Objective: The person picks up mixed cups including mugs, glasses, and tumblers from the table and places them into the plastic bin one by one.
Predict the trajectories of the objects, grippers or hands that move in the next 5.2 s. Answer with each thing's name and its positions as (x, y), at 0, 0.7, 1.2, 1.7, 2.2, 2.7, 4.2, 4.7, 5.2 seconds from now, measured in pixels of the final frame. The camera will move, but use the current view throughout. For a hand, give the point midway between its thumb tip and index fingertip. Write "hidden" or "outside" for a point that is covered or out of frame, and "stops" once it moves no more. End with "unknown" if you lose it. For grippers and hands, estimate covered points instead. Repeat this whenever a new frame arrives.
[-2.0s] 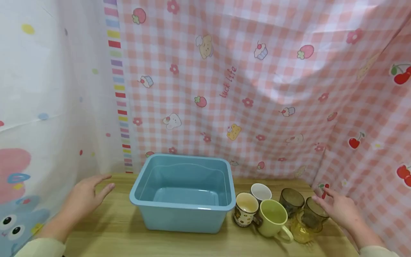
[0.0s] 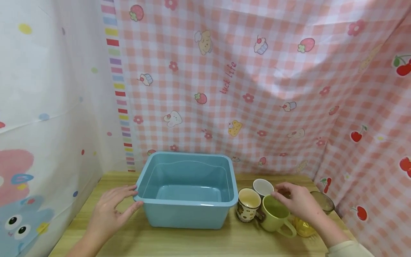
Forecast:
right hand: (268, 188) (259, 204) (257, 214) (255, 216) (253, 214) (249, 212) (244, 212) stops

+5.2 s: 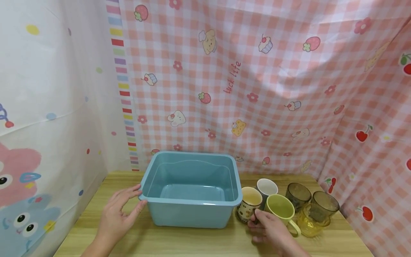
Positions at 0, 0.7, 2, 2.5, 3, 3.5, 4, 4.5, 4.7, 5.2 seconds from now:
cream patterned mug with brown handle: (249, 203) (252, 198) (259, 175) (256, 165) (243, 162) (231, 158) (214, 157) (203, 159) (198, 160) (188, 165)
right hand: (249, 211) (253, 205) (263, 183) (260, 174) (249, 170) (238, 167) (222, 165) (213, 165) (208, 165) (198, 170)

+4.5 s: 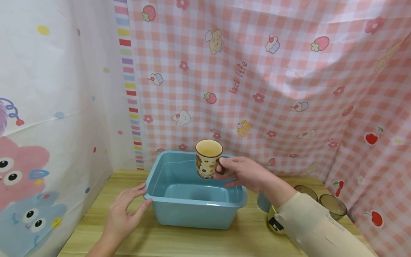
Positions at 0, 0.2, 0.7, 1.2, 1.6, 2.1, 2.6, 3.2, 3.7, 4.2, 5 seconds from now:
cream patterned mug with brown handle: (208, 159) (203, 160) (193, 165) (189, 173) (185, 176) (176, 181) (171, 186) (170, 193) stops
right hand: (218, 165) (213, 166) (203, 170) (200, 176) (196, 179) (189, 182) (184, 189) (184, 196) (182, 199) (181, 198) (187, 188)

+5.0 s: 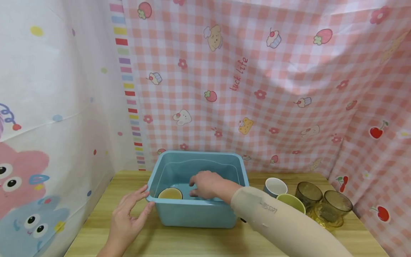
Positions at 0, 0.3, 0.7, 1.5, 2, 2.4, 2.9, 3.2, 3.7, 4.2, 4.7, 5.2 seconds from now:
right hand: (189, 188) (195, 179) (210, 169) (259, 162) (290, 163) (300, 174) (306, 185) (307, 191) (309, 197) (307, 205) (302, 212) (298, 220)

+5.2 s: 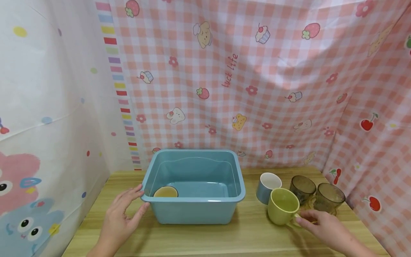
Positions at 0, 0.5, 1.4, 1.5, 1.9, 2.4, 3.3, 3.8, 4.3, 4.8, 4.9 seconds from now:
light green ceramic mug: (283, 206) (283, 206) (282, 207) (282, 207) (282, 207) (282, 206) (276, 206) (273, 196) (271, 177) (257, 165) (256, 162)
right hand: (291, 213) (291, 214) (287, 222) (288, 222) (287, 217) (291, 216) (285, 211) (285, 202) (281, 182) (272, 169) (271, 166)

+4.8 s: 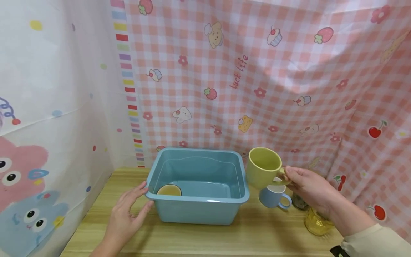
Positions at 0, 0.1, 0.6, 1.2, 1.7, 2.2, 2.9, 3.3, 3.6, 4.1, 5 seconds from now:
light green ceramic mug: (263, 168) (262, 165) (249, 150) (210, 147) (190, 154) (182, 161) (180, 170) (179, 174) (176, 176) (181, 176) (176, 176)
right hand: (278, 172) (277, 169) (266, 156) (228, 150) (207, 153) (197, 158) (193, 167) (191, 173) (188, 178) (194, 177) (210, 151)

